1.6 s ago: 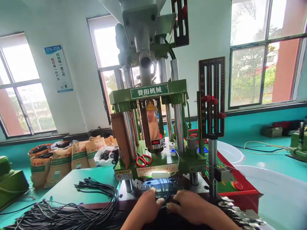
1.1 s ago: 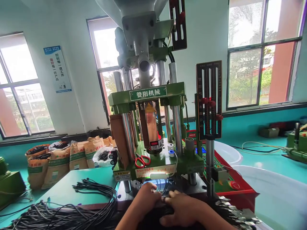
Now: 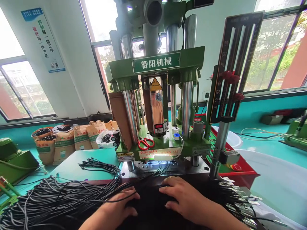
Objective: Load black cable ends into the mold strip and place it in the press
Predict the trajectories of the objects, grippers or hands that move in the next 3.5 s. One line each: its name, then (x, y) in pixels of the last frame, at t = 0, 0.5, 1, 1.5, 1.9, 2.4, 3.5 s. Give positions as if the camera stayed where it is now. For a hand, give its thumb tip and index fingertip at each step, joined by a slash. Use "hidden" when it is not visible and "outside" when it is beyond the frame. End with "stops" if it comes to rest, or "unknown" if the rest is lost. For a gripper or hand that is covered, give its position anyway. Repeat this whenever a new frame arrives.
left hand: (133, 211)/(138, 196) (134, 200)/(140, 194) (133, 196)/(138, 187) (146, 195)/(149, 193) (144, 192)/(148, 183) (149, 194)/(150, 187) (147, 189)/(148, 186)
right hand: (166, 209)/(158, 191) (156, 197)/(153, 187) (159, 187)/(157, 187) (158, 190)/(158, 193) (163, 187)/(161, 188) (166, 188)/(166, 191) (163, 189)/(161, 187)

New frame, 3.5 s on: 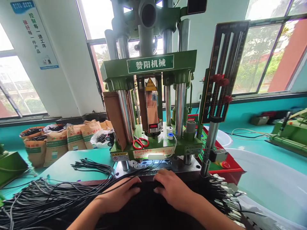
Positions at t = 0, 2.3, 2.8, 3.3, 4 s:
slotted metal mold strip: (146, 169) (150, 169) (163, 179) (185, 196) (183, 199)
large pile of black cables: (148, 197) (158, 193) stops
right hand: (157, 188)/(155, 186) (164, 172)/(162, 171) unknown

